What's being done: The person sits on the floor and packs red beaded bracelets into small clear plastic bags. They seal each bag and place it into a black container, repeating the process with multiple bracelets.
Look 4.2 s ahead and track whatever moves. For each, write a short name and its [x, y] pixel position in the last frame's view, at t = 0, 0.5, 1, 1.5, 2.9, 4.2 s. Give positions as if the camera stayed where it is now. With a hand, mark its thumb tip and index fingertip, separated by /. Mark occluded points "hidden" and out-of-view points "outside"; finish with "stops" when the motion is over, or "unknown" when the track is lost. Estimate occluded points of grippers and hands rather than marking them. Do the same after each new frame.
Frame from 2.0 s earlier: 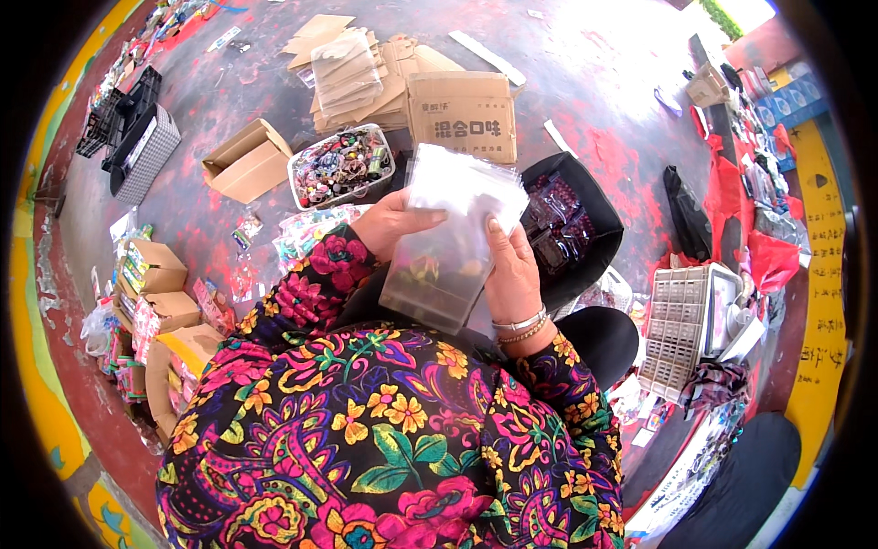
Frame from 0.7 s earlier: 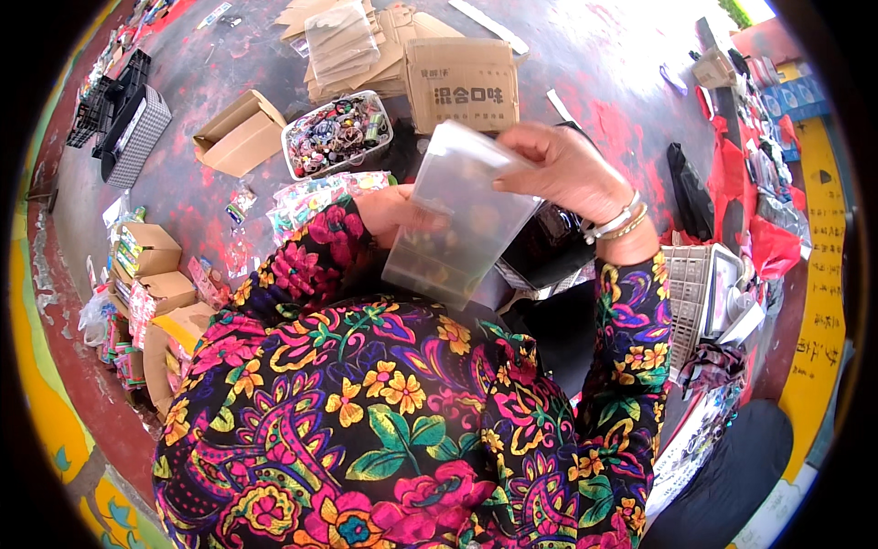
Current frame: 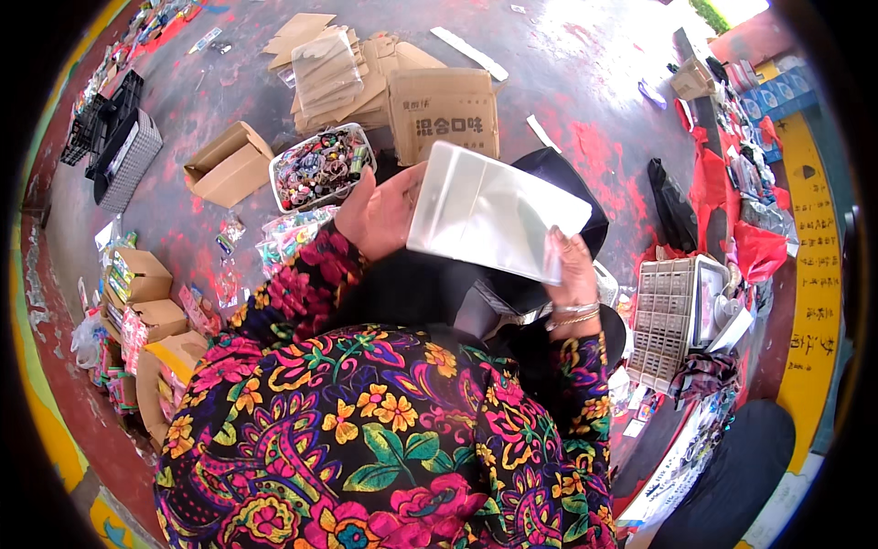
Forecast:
stack of clear plastic bags: [494, 213] [474, 197] [488, 193] [485, 195] [459, 221] [465, 247]
left hand: [365, 162]/[443, 167] [434, 156]/[448, 142] [434, 137]/[469, 132] [459, 199]/[471, 190] [439, 210]/[465, 203] [447, 228]/[461, 233]
right hand: [557, 233]/[555, 227] [505, 249]/[499, 226] [508, 249]/[506, 226] [509, 247]/[511, 226] [534, 538]/[532, 546] [536, 215]/[527, 217]

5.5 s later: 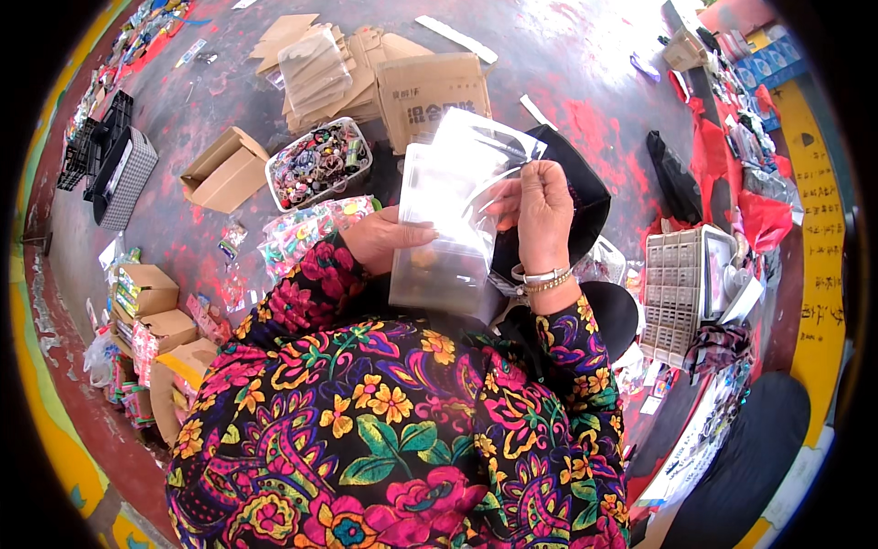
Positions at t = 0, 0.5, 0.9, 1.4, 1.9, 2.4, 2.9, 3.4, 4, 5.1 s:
stack of clear plastic bags: [444, 231] [438, 232] [404, 230] [385, 211] [386, 281] [393, 268] [392, 266] [386, 268] [499, 290] [499, 290]
single clear plastic bag: [480, 178] [527, 205] [563, 168] [565, 183] [554, 202] [554, 218] [555, 224] [546, 206] [576, 159] [577, 170]
left hand: [430, 233]/[449, 221] [418, 247]/[443, 230] [396, 242]/[407, 220] [356, 206]/[400, 180] [382, 277]/[423, 249] [335, 218]/[330, 192] [353, 266]/[357, 246] [338, 272]/[340, 245] [518, 180]/[524, 167] [552, 156]/[560, 144]
right hand: [530, 165]/[522, 175] [571, 144]/[559, 151] [627, 170]/[614, 172] [637, 198]/[626, 197] [622, 208]/[612, 207] [608, 221]/[603, 224] [596, 219]/[588, 224] [605, 208]/[593, 210] [638, 176]/[628, 173] [613, 200]/[645, 179]

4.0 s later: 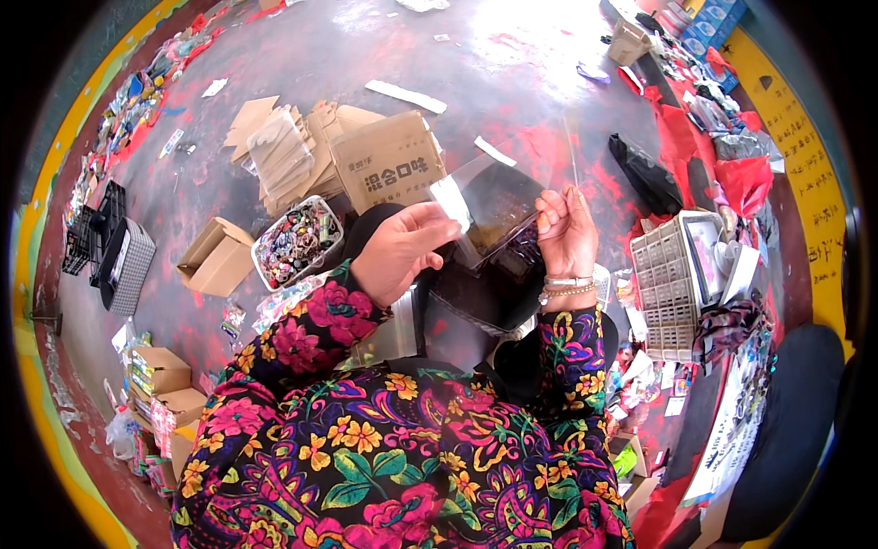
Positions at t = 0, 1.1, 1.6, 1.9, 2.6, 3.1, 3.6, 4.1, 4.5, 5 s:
single clear plastic bag: [505, 192] [495, 204] [508, 228] [506, 235] [508, 230] [508, 248] [508, 249] [470, 179] [525, 237] [515, 241]
left hand: [446, 227]/[455, 213] [467, 198]/[474, 185] [486, 210]/[489, 179] [493, 215]/[490, 205] [500, 217]/[509, 217] [505, 233]/[508, 234] [505, 236]/[501, 237] [493, 225]/[497, 215] [504, 251]/[519, 234] [496, 235]/[509, 204]
right hand: [577, 190]/[566, 190] [552, 221]/[580, 191] [549, 232]/[546, 231] [547, 232]/[539, 234] [559, 229]/[541, 234] [529, 243]/[528, 239] [532, 243]/[531, 239] [570, 223]/[549, 220] [543, 228]/[527, 216] [536, 243]/[530, 238]

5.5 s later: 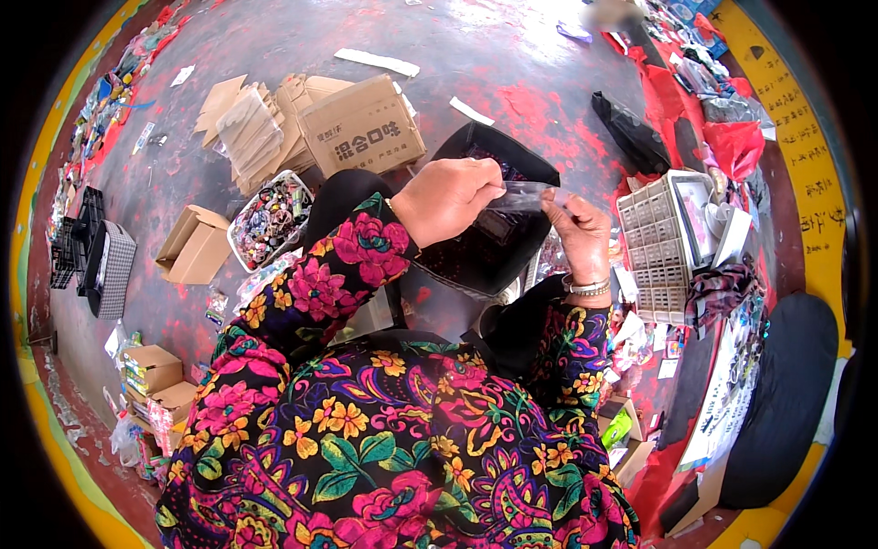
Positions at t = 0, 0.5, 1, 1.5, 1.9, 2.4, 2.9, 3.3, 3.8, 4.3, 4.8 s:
single clear plastic bag: [519, 200] [530, 222] [535, 253] [526, 248] [527, 221] [529, 219] [521, 217] [515, 219] [520, 215] [529, 210] [523, 192]
left hand: [497, 194]/[494, 188] [510, 210]/[516, 216] [510, 233]/[525, 236] [512, 226]/[529, 230] [510, 207]/[529, 209] [510, 219]/[531, 211] [490, 220]/[497, 214] [499, 236]/[512, 208] [500, 236]/[510, 194] [497, 212]/[509, 195] [479, 196]/[496, 179]
right hand: [543, 207]/[543, 194] [566, 232]/[558, 225] [559, 264]/[561, 258] [548, 238]/[581, 204] [537, 220]/[549, 215] [519, 241]/[521, 234] [525, 232]/[525, 215] [521, 240]/[511, 224] [521, 236]/[514, 217] [515, 226]/[511, 213] [505, 212]/[499, 200]

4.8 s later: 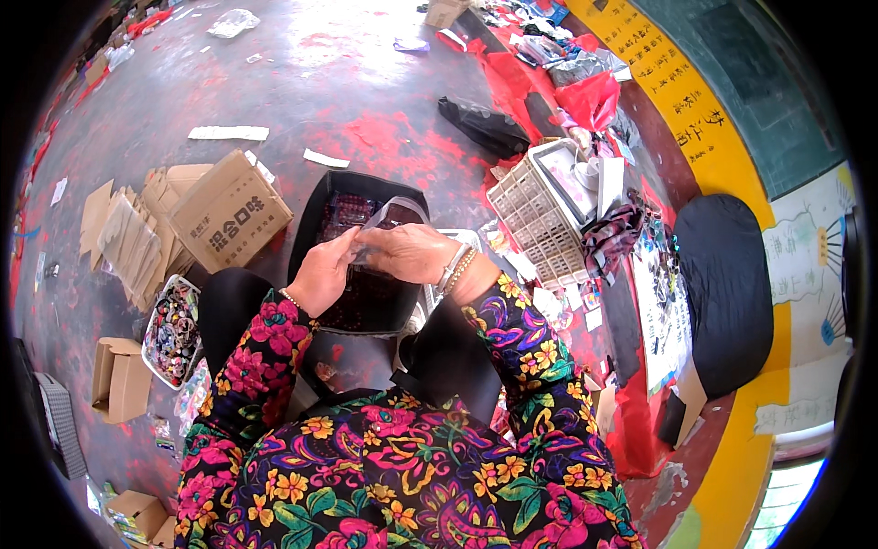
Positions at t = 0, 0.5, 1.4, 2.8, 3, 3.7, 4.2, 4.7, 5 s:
single clear plastic bag: [384, 231] [375, 223] [340, 194] [320, 200] [318, 197] [351, 237] [366, 246] stops
red beaded bracelet: hidden hidden hidden [360, 322] [373, 272] [420, 200] [429, 192] [419, 208] [409, 215]
left hand: [347, 248]/[358, 226] [337, 242]/[352, 218] [300, 220]/[306, 194] [295, 227]/[298, 203] [291, 222]/[294, 198] [328, 238]/[338, 221] [346, 249]/[359, 238] [346, 260]/[366, 251] [352, 267]/[367, 260]
right hand: [373, 257]/[365, 246] [374, 243]/[357, 223] [430, 136]/[424, 121] [362, 318]/[369, 318] [369, 266]/[367, 268] [453, 195]/[439, 179] [461, 188]/[452, 168] [452, 202]/[440, 183] [438, 208]/[426, 191]

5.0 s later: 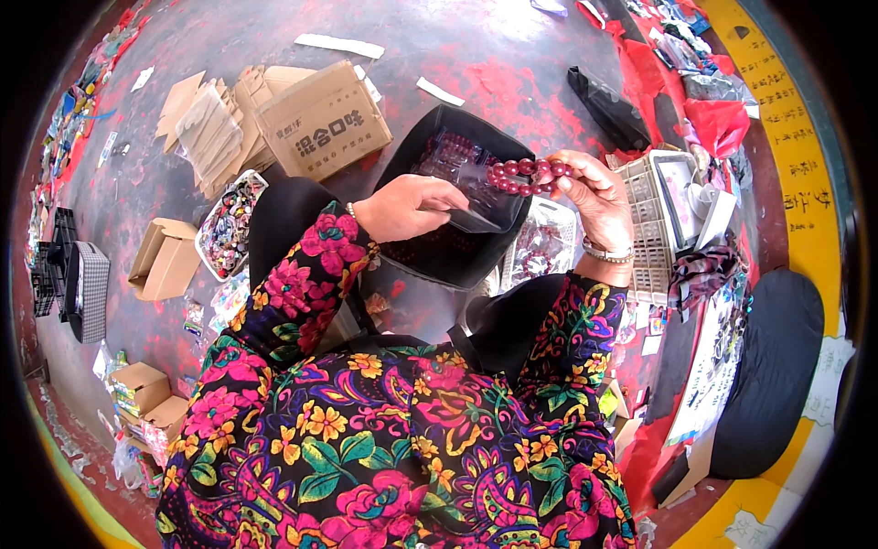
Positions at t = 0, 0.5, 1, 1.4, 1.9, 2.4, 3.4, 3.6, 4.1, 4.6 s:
single clear plastic bag: [473, 195] [464, 206] [459, 227] [477, 212] [468, 201] [453, 202] [443, 203] [443, 205] [444, 216] [448, 207]
red beaded bracelet: [528, 177] [508, 181] [509, 172] [522, 151] hidden hidden [481, 138] [510, 132] [460, 186] [456, 199]
left hand: [447, 211]/[467, 208] [451, 209]/[472, 203] [446, 204]/[472, 187] [448, 206]/[465, 202] [448, 185]/[453, 191] [432, 194]/[443, 188] [425, 187]/[427, 185] [428, 189]/[428, 186] [434, 185]/[438, 184] [448, 188]/[457, 182]
right hand: [561, 180]/[553, 158] [543, 183]/[530, 162] [553, 158]/[541, 140] [510, 181]/[506, 172] [473, 193]/[471, 190] [461, 190]/[462, 186] [499, 154]/[495, 144] [532, 155]/[527, 128] [486, 178]/[475, 165] [473, 197]/[474, 185]

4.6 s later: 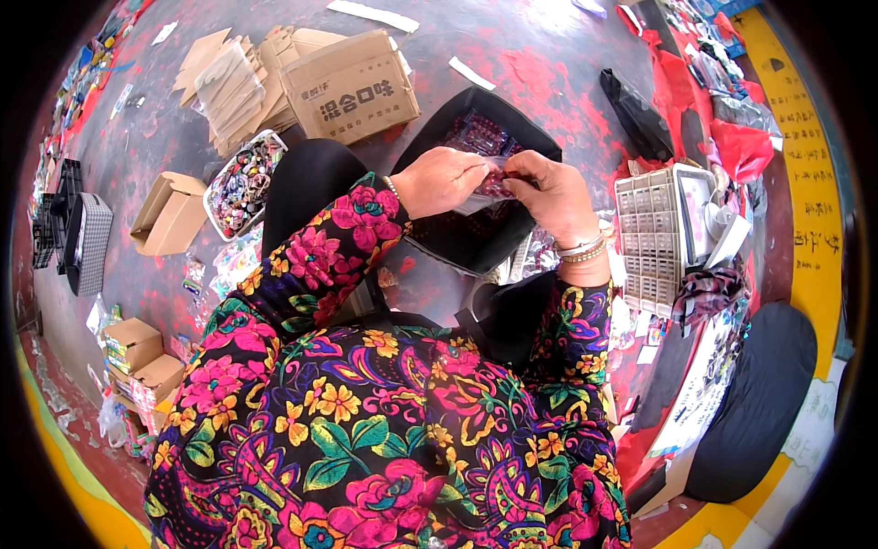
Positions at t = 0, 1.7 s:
single clear plastic bag: [483, 189] [486, 158]
left hand: [485, 170]/[493, 166] [458, 114]/[484, 124]
right hand: [510, 183]/[512, 171] [506, 178]/[505, 150]

